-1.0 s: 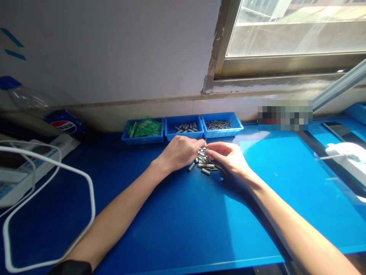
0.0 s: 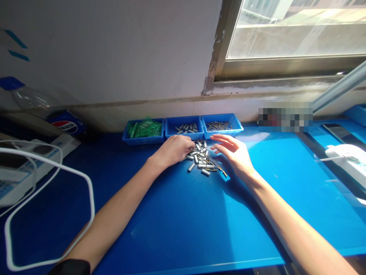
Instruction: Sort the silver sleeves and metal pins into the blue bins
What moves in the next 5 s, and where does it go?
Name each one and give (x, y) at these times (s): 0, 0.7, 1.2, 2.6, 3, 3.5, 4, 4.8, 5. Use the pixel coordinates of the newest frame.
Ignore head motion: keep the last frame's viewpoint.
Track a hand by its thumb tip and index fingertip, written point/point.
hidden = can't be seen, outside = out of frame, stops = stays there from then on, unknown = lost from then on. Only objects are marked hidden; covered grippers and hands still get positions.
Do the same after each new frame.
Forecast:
right hand: (213, 144)/(212, 137) (208, 150)/(208, 144) (207, 151)/(207, 150) (211, 148)/(210, 143) (207, 153)/(206, 149) (209, 150)/(208, 149) (217, 142)/(217, 133) (209, 150)/(211, 146) (208, 151)/(210, 146)

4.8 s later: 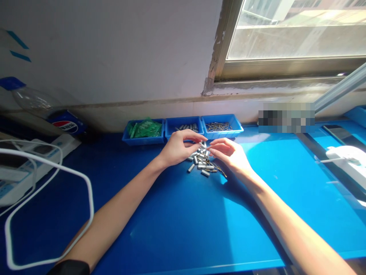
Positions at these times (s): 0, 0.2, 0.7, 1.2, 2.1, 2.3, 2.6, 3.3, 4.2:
silver sleeve: (203, 144) (206, 146) (207, 146) (189, 133) hidden hidden hidden hidden hidden
silver sleeve: hidden hidden hidden hidden hidden hidden hidden (200, 145) (186, 131)
left hand: (201, 146)/(206, 142) (206, 149)/(208, 143) (207, 148)/(207, 145) (187, 135)/(191, 135) (194, 145)/(200, 146) (194, 147)/(202, 147) (196, 154)/(203, 155) (196, 146)/(203, 145) (185, 132)/(188, 133)

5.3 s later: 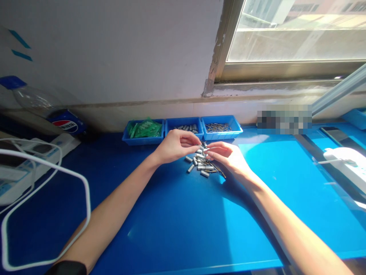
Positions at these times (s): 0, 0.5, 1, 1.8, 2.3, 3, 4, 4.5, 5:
silver sleeve: (190, 168) (190, 168) (190, 168) (190, 168) (190, 168) (190, 168) (197, 149) (202, 147) (188, 130)
silver sleeve: (189, 159) (189, 159) (189, 159) (192, 150) (202, 147) (188, 130) hidden hidden hidden
left hand: (202, 150)/(200, 148) (199, 142)/(195, 141) (192, 150)/(196, 151) (192, 151)/(198, 152) (204, 150)/(199, 147) (188, 134)/(188, 130) (196, 150)/(198, 149) (201, 150)/(200, 147) (189, 133)/(190, 131)

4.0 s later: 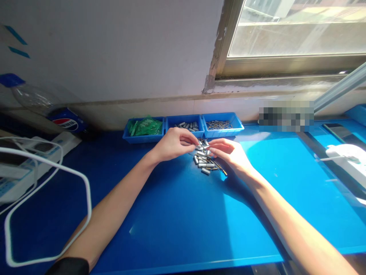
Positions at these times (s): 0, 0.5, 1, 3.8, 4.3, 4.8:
silver sleeve: (197, 146) (202, 144) (188, 128) hidden hidden hidden
left hand: (196, 148)/(198, 147) (202, 148)/(200, 144) (189, 131)/(190, 128) (192, 156)/(195, 158) (188, 155)/(193, 157) (191, 151)/(190, 155)

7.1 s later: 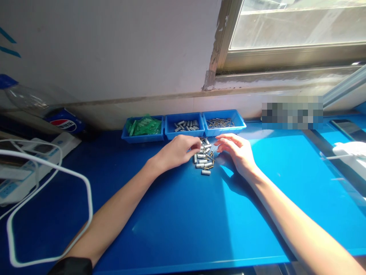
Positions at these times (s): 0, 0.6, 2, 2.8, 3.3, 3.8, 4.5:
left hand: (199, 151)/(199, 153) (204, 150)/(204, 147) (196, 144)/(193, 145) (193, 149)/(194, 151) (192, 151)/(191, 154) (197, 144)/(195, 147) (195, 151)/(194, 153)
right hand: (220, 140)/(217, 140) (211, 148)/(209, 146) (213, 131)/(212, 137) (208, 134)/(212, 128) (207, 130)/(208, 127) (214, 135)/(212, 134) (216, 134)/(217, 129)

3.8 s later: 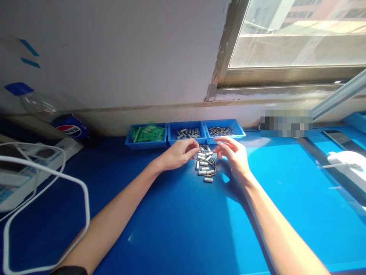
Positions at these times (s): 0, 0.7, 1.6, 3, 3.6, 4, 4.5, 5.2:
silver sleeve: hidden hidden hidden hidden (202, 149) (204, 147) (189, 133) hidden
left hand: (200, 150)/(198, 153) (197, 158)/(196, 160) (202, 151)/(198, 146) (197, 158)/(199, 160) (201, 152)/(201, 151) (204, 147)/(202, 147) (193, 135)/(190, 129) (195, 156)/(200, 156)
right hand: (217, 142)/(214, 142) (218, 141)/(219, 136) (215, 145)/(212, 142) (216, 144)/(216, 137) (210, 148)/(209, 145) (210, 149)/(209, 147) (211, 148)/(210, 147) (213, 150)/(208, 147)

